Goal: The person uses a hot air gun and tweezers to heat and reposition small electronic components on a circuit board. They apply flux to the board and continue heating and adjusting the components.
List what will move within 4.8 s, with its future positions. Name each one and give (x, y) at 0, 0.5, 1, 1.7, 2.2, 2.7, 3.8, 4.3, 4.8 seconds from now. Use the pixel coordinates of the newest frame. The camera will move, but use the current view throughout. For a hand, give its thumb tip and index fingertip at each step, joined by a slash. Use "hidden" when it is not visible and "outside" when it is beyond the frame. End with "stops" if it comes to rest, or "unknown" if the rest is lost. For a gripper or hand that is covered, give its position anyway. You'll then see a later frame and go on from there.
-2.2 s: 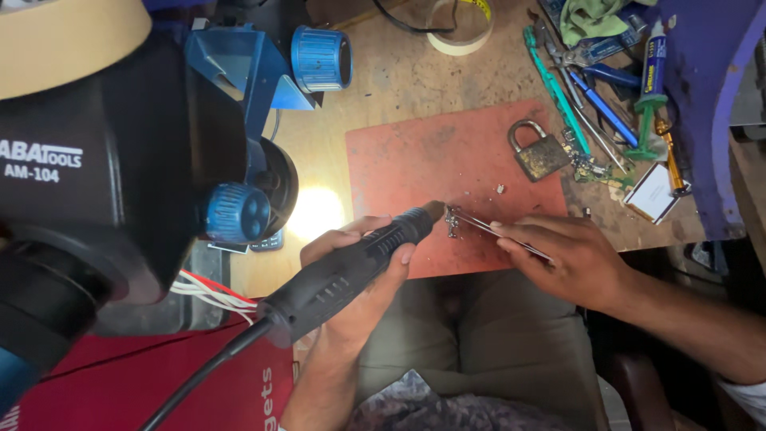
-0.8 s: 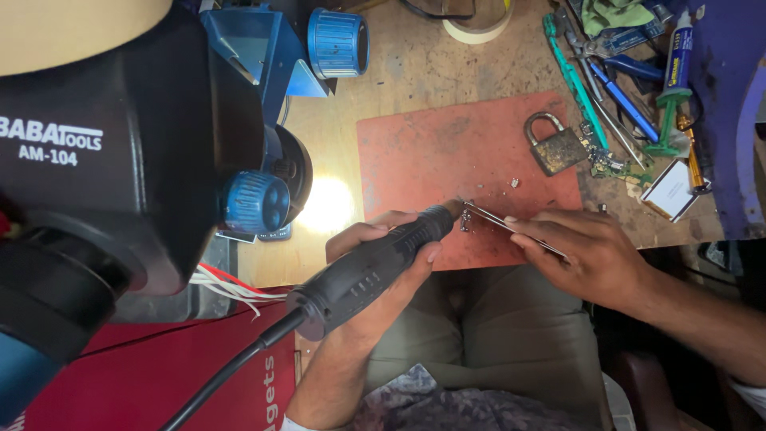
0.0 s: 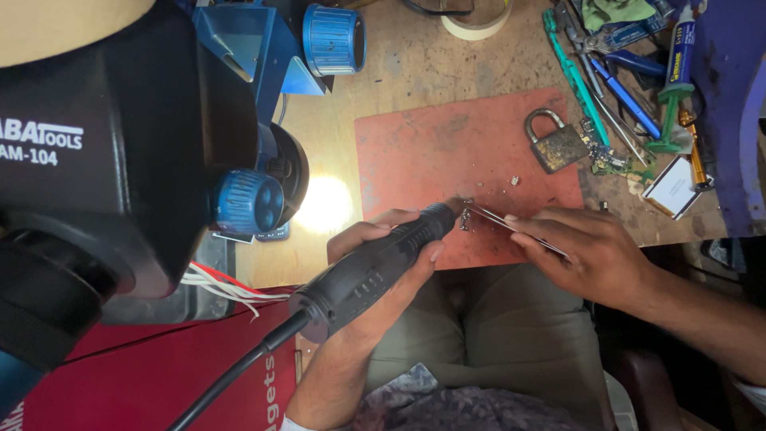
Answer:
black hot air gun: (373, 269) (367, 270) (371, 270) (372, 270) (370, 273) (356, 272) (360, 271) (354, 273) (348, 283)
metal tweezers: (516, 230) (514, 228) (516, 231) (516, 231) (515, 228) (520, 227) (522, 223) (522, 225) (625, 175)
left hand: (438, 247)/(379, 228) (432, 246)/(373, 228) (437, 249)/(378, 230) (436, 250)/(377, 231) (435, 253)/(376, 233) (423, 249)/(362, 228) (427, 249)/(367, 229) (422, 249)/(361, 229) (417, 250)/(351, 235)
right hand: (519, 243)/(512, 220) (520, 243)/(512, 219) (520, 244)/(513, 221) (519, 244)/(513, 220) (520, 244)/(514, 221) (525, 237)/(517, 216) (531, 233)/(519, 209) (526, 238)/(520, 213) (607, 164)/(609, 139)

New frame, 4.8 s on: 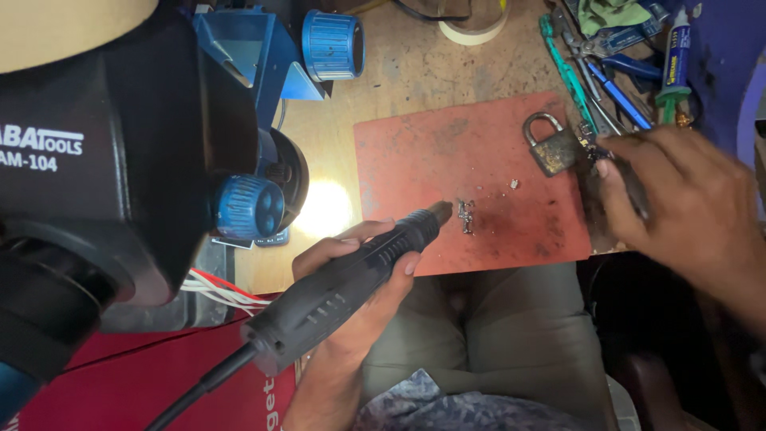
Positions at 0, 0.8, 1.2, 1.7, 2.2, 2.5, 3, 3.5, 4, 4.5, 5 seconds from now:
metal tweezers: (620, 177) (586, 170) stops
flux syringe with green plunger: (675, 74) (665, 84) (686, 94) (581, 154) (558, 168) (550, 171) (553, 174) (553, 177) (552, 182) (561, 187) (653, 181)
right hand: (601, 167)/(603, 142) (668, 136)/(660, 108) (749, 89)/(707, 87) (700, 97)/(601, 189) (640, 119)/(578, 199) (631, 129)/(576, 203) (639, 131)/(581, 209) (639, 142)/(583, 210) (643, 154)/(583, 212) (667, 156)/(592, 217) (628, 215)/(651, 195)

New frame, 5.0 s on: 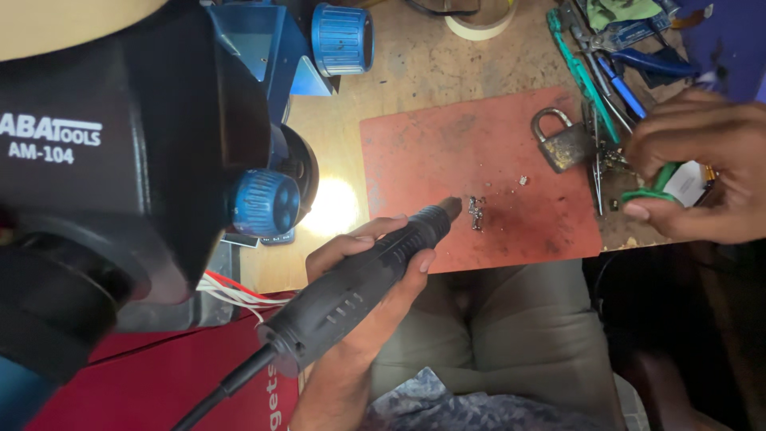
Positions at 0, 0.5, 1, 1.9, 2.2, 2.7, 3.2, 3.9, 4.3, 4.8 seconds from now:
black hot air gun: (358, 285) (356, 286) (362, 286) (364, 287) stops
metal tweezers: (596, 168) (596, 168) (595, 166) (563, 207) (550, 221) stops
flux syringe with green plunger: (664, 177) (688, 147) stops
left hand: (428, 256)/(361, 239) (428, 254)/(362, 239) (437, 257)/(368, 235) (435, 262)/(367, 244) (436, 261)/(369, 243) stops
right hand: (636, 212)/(660, 191) (641, 206)/(594, 174) (636, 193)/(598, 177) (546, 217)/(537, 202) (534, 232)/(529, 216) (531, 232)/(523, 214) (528, 233)/(520, 215) (528, 234)/(526, 219) (530, 231)/(524, 213) (531, 231)/(524, 211)

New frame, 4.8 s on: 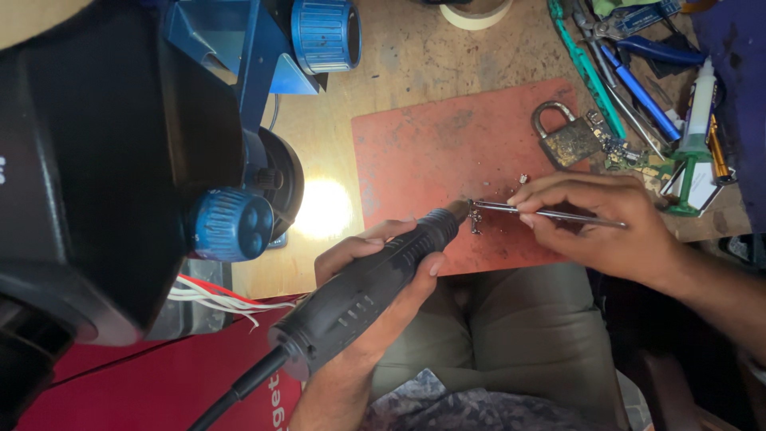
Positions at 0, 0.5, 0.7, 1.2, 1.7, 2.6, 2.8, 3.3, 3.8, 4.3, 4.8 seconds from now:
metal tweezers: (549, 214) (547, 221) (545, 221) (545, 219) (547, 217) (545, 218) (545, 218) (543, 219) (542, 220) (551, 215) (568, 227)
right hand: (533, 224)/(525, 204) (530, 230)/(524, 212) (533, 233)/(523, 217) (529, 230)/(520, 211) (532, 228)/(523, 210) (532, 228)/(521, 208) (532, 229)/(522, 209) (532, 228)/(519, 210) (532, 229)/(518, 211) (536, 226)/(525, 206) (539, 232)/(539, 217)

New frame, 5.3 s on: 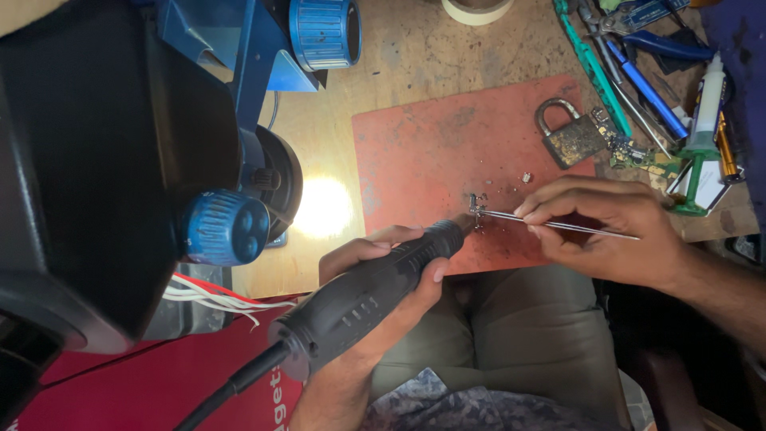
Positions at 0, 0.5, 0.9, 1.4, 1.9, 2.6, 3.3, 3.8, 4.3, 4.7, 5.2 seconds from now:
black hot air gun: (370, 295) (364, 293) (364, 293) (361, 293) (363, 294) (363, 295) (367, 300) (365, 299) (365, 306) stops
metal tweezers: (559, 225) (554, 223) (554, 223) (556, 226) (557, 218) (562, 232) (564, 233) (564, 241) stops
left hand: (444, 264)/(385, 246) (437, 262)/(372, 244) (437, 262)/(375, 244) (435, 260)/(371, 242) (437, 261)/(376, 244) (436, 261)/(376, 246) (444, 266)/(381, 246) (441, 265)/(379, 247) (442, 273)/(382, 252) (446, 270)/(388, 252) (442, 277)/(413, 279)
right hand: (540, 231)/(535, 217) (536, 229)/(531, 214) (536, 232)/(528, 215) (535, 234)/(531, 217) (539, 223)/(532, 205) (538, 235)/(537, 221) (539, 236)/(539, 224) (539, 248)/(535, 236) (540, 254)/(535, 240) stops

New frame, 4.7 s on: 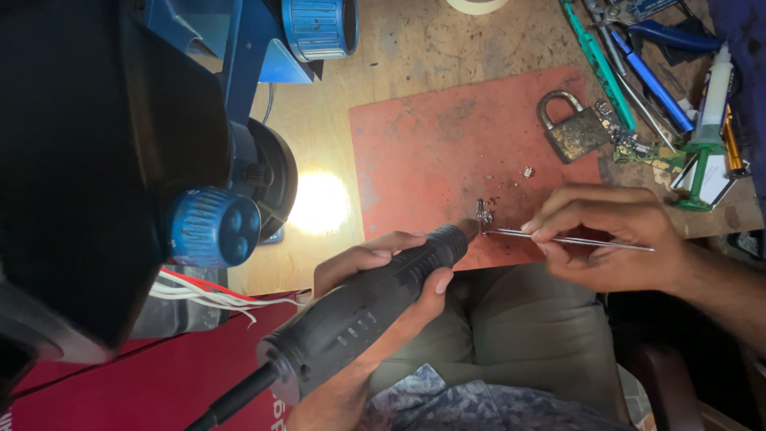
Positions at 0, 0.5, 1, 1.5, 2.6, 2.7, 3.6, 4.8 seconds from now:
black hot air gun: (364, 309) (361, 310) (354, 308) (342, 318) (345, 318) (348, 318) (371, 318) (366, 318)
metal tweezers: (570, 241) (569, 243) (575, 243) (601, 262) (577, 245) stops
left hand: (448, 269)/(389, 250) (444, 276)/(415, 279) (437, 273)/(371, 251) (427, 282)/(356, 262) (434, 280)/(366, 260) (437, 280)/(375, 259) (459, 289)/(399, 262) (455, 286)/(399, 262)
right hand: (545, 252)/(541, 234) (543, 251)/(541, 240) (552, 251)/(547, 232) (562, 261)/(559, 249) (549, 254)/(538, 234) stops

